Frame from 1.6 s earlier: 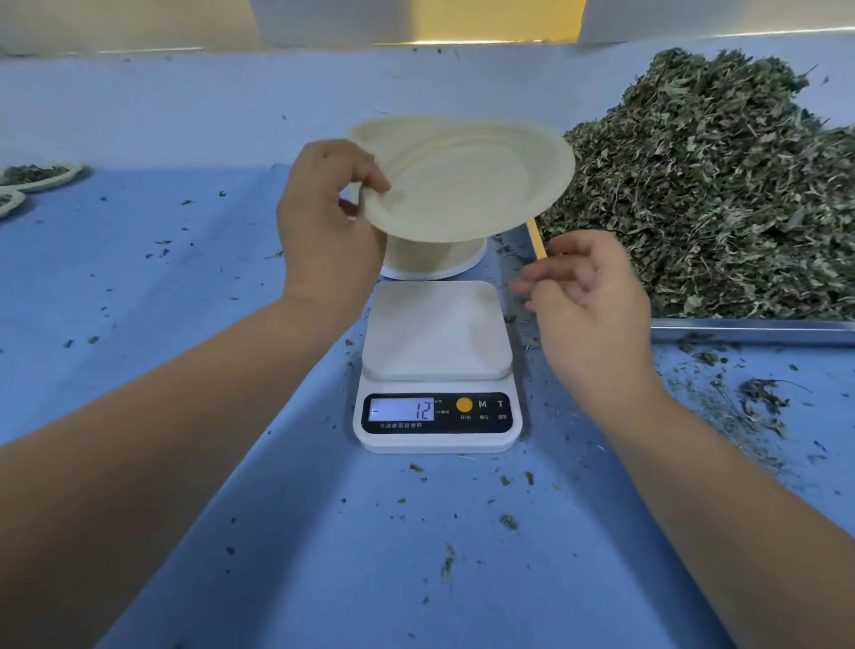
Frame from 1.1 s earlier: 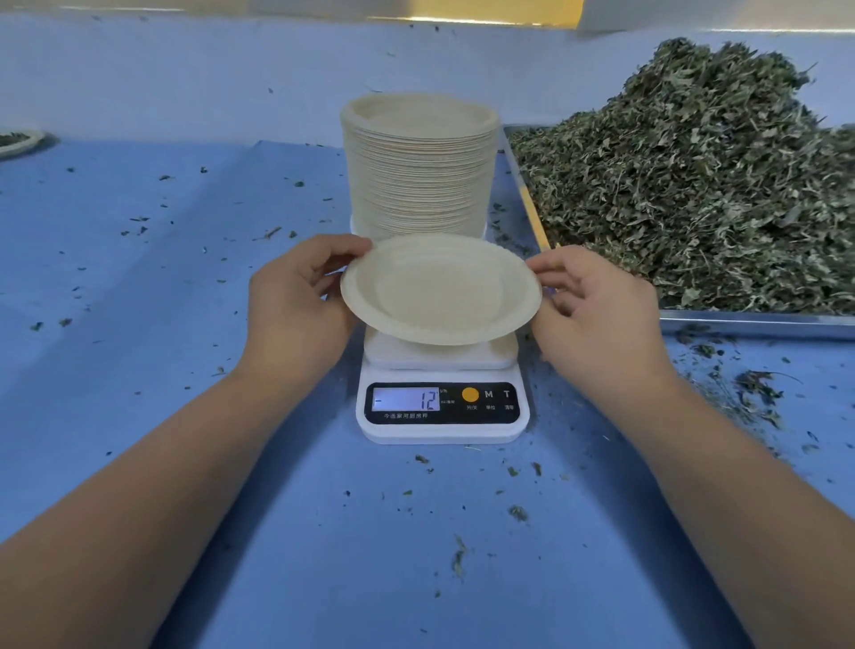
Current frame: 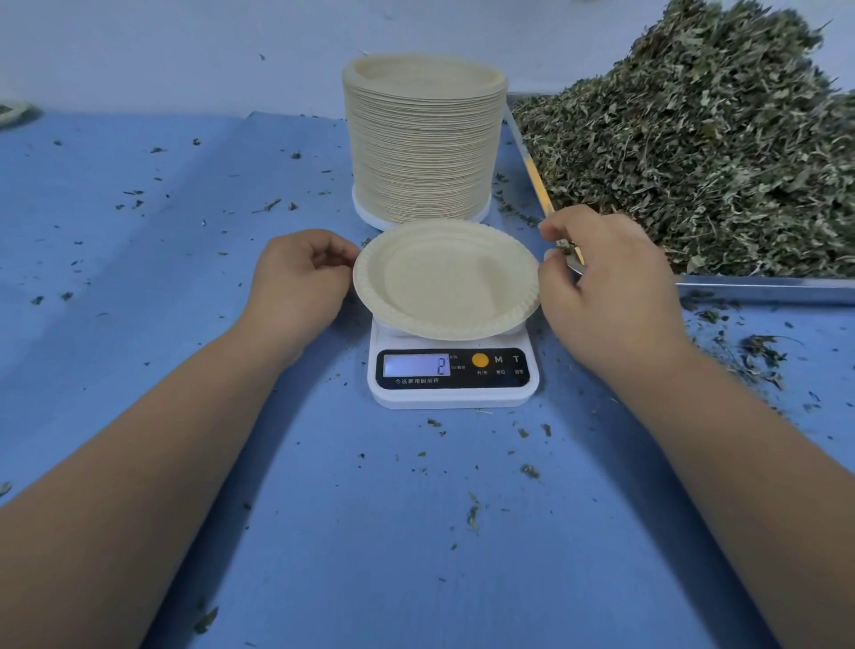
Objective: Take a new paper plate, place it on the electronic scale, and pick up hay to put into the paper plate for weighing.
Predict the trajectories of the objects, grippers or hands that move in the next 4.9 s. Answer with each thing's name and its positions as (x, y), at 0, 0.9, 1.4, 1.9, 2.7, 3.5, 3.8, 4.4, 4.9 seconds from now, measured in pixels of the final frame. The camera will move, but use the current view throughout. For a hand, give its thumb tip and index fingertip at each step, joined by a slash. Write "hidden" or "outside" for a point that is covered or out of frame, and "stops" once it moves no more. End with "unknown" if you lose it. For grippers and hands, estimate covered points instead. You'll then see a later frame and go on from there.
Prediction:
left hand: (337, 284)/(364, 267) (324, 244)/(350, 236) (330, 240)/(357, 242) (326, 255)/(355, 257) (333, 260)/(359, 266) (342, 253)/(365, 256) (344, 255)/(364, 260) stops
right hand: (558, 252)/(549, 227) (542, 340)/(538, 213) (510, 344)/(545, 204) (553, 294)/(572, 199) (589, 195)/(586, 154) (564, 194)/(598, 170) (567, 215)/(583, 195) (597, 185)/(619, 173) (431, 194)/(440, 189)

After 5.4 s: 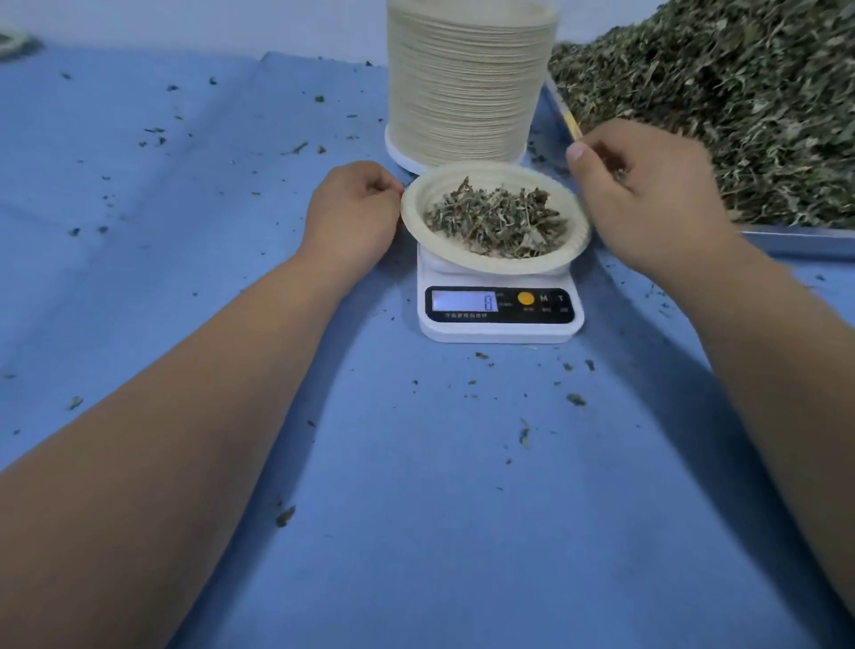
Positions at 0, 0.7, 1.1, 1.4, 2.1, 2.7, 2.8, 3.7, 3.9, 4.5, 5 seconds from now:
right hand: (582, 143)/(576, 166) (635, 163)/(641, 186) (651, 167)/(687, 203) (649, 175)/(677, 234) (619, 186)/(615, 201) (654, 158)/(655, 165) (655, 153)/(656, 155) (594, 156)/(571, 165) (628, 173)/(614, 175) (607, 194)/(647, 242) (613, 206)/(619, 226)

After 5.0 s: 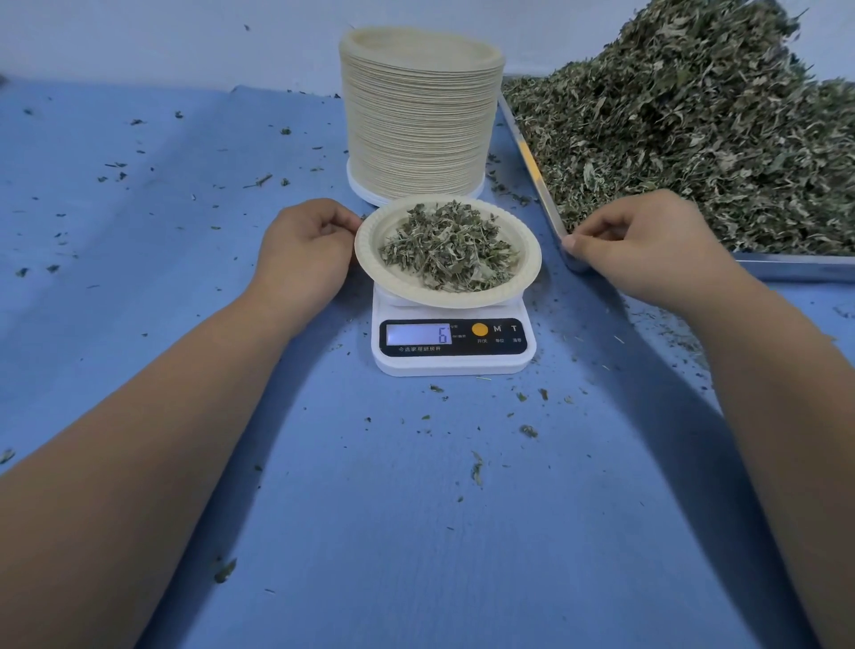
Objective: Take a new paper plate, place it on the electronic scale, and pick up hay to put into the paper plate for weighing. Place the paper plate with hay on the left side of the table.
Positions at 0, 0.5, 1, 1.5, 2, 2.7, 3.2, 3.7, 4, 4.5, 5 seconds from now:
beige paper plate: (448, 250) (448, 250) (448, 250) (448, 250) (448, 250) (449, 251) (390, 247) (78, 337) outside outside hidden
handful of dried green hay: (448, 248) (448, 248) (448, 248) (448, 248) (448, 248) (446, 249) (379, 251) (13, 362) outside outside hidden
left hand: (335, 246)/(368, 238) (341, 248)/(370, 239) (339, 250)/(368, 241) (341, 249)/(369, 238) (339, 248)/(365, 238) (371, 196)/(394, 215) (296, 195)/(326, 193) outside outside unknown
right hand: (564, 236)/(570, 255) (582, 212)/(578, 210) (448, 224)/(433, 221) (585, 218)/(582, 231) (588, 209)/(564, 217) (527, 245)/(526, 229) (427, 302)/(449, 271) (101, 408)/(174, 351) outside outside outside

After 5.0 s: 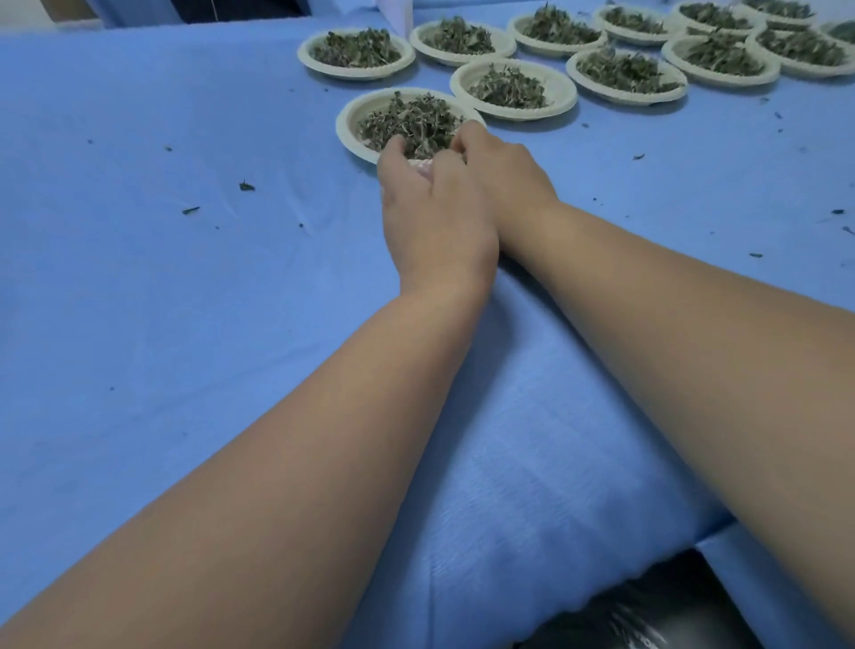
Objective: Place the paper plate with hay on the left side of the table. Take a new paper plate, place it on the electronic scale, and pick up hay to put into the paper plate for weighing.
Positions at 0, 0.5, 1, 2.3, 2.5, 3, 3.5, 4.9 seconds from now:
beige paper plate: (410, 127) (388, 109) (382, 106) hidden hidden hidden hidden hidden
handful of dried green hay: (410, 123) (386, 106) (380, 103) hidden hidden hidden hidden hidden
left hand: (431, 162)/(393, 137) (404, 159)/(415, 176) (412, 143)/(422, 156) unknown
right hand: (433, 167)/(458, 159) (402, 145)/(433, 130) (400, 134)/(433, 117) unknown

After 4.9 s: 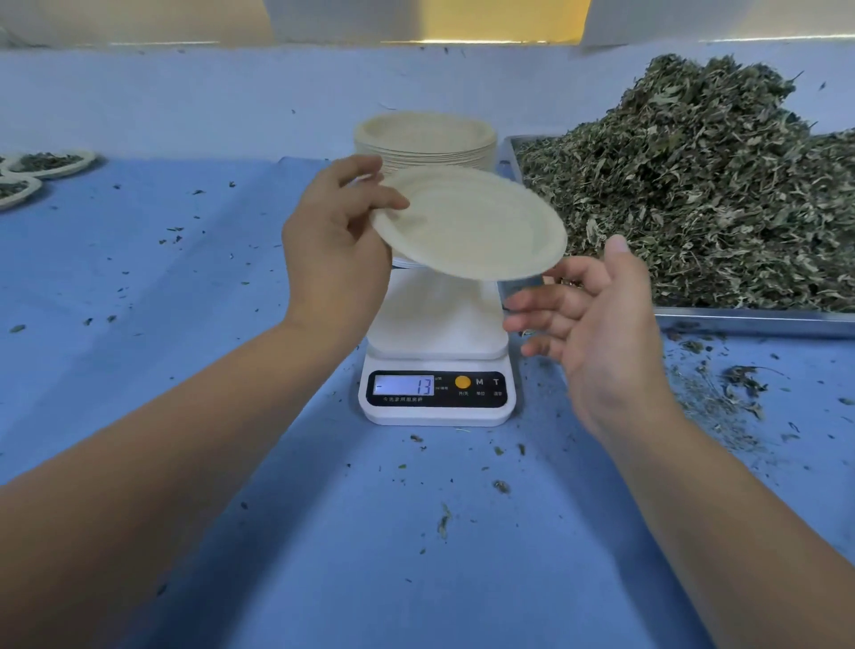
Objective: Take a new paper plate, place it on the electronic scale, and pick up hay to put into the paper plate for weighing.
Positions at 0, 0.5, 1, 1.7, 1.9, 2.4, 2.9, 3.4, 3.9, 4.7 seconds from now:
beige paper plate: (469, 222) (437, 303) (428, 311) stops
left hand: (371, 223)/(406, 201) (372, 310)/(368, 261) (348, 325)/(349, 251) (330, 267)/(353, 267) (332, 266)/(356, 269) (326, 263)/(355, 269) (327, 267)/(358, 270) (329, 273)/(359, 275) stops
right hand: (600, 243)/(533, 271) (526, 283)/(527, 319) (528, 290)/(526, 333) (569, 249)/(580, 251) (550, 255)/(576, 281) (535, 228)/(554, 259) (546, 225)/(571, 263) (540, 260)/(576, 300) (577, 236)/(600, 274) (589, 227)/(600, 267)

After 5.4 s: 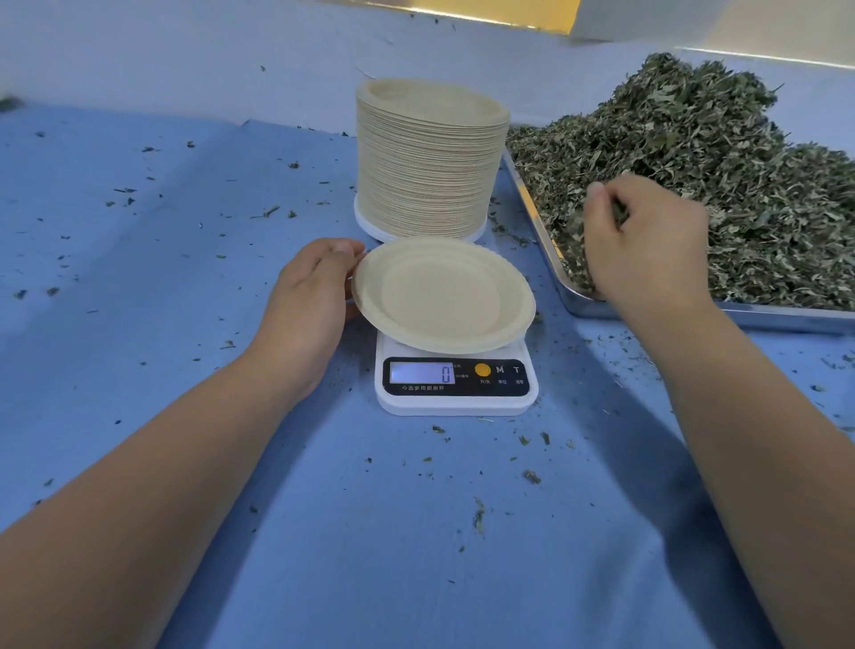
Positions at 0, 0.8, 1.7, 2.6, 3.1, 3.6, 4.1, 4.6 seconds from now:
handful of dried green hay: (619, 213) (446, 305) stops
right hand: (598, 186)/(602, 232) (504, 212)/(488, 224) (575, 255)/(579, 283) (549, 252)/(580, 298) (580, 226)/(606, 276) (594, 211)/(607, 267) (524, 144)/(547, 205) (503, 192)/(509, 219)

